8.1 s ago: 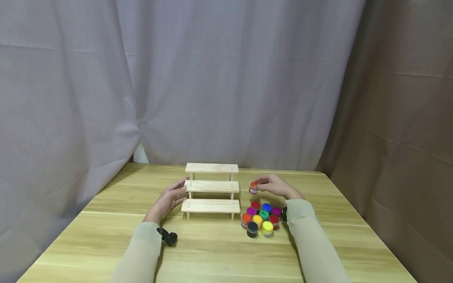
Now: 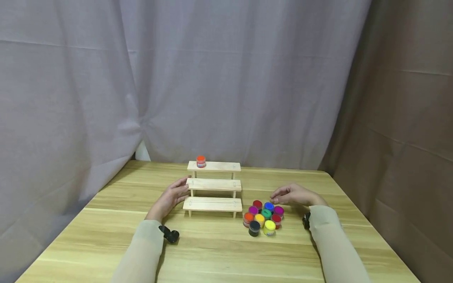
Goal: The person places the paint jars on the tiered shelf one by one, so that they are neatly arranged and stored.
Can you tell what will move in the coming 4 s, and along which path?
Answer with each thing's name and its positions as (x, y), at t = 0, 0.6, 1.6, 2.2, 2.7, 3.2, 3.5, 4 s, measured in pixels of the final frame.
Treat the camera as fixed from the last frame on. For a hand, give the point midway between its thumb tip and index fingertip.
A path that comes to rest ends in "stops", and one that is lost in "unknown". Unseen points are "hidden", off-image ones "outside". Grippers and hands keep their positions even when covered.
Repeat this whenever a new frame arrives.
purple-lidded paint jar: (279, 211) (279, 211) (277, 207) (277, 207) (275, 204) (275, 198) (274, 194) (270, 189)
right hand: (281, 198) (279, 203) (281, 204) (282, 205) (282, 202) (281, 197) (280, 193) (277, 187)

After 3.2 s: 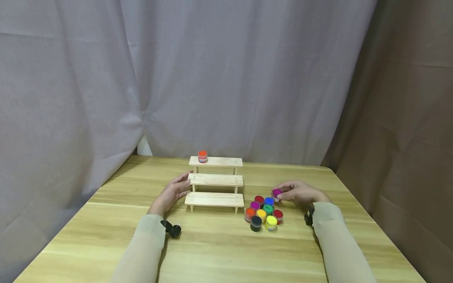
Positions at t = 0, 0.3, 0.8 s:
purple-lidded paint jar: (277, 194) (276, 190) (272, 185)
right hand: (283, 193) (282, 189) (279, 183)

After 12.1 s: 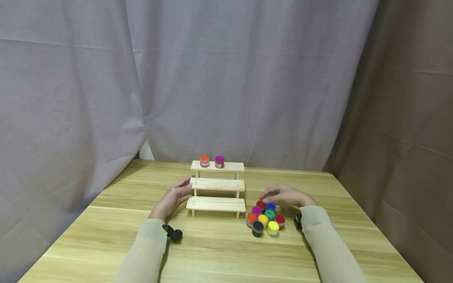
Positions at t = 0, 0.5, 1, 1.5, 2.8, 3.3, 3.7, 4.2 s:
dark red paint jar: (261, 205) (261, 205) (261, 205) (261, 205) (261, 203) (260, 201) (258, 187) (250, 182)
right hand: (270, 199) (271, 204) (267, 204) (267, 204) (267, 203) (267, 199) (266, 186) (258, 180)

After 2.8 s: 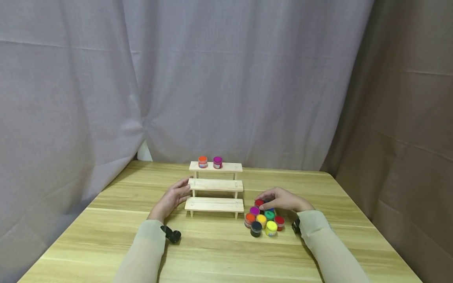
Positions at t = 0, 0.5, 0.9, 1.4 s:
dark red paint jar: (259, 204) (259, 201) (256, 188) (248, 182)
right hand: (265, 203) (265, 199) (264, 186) (256, 180)

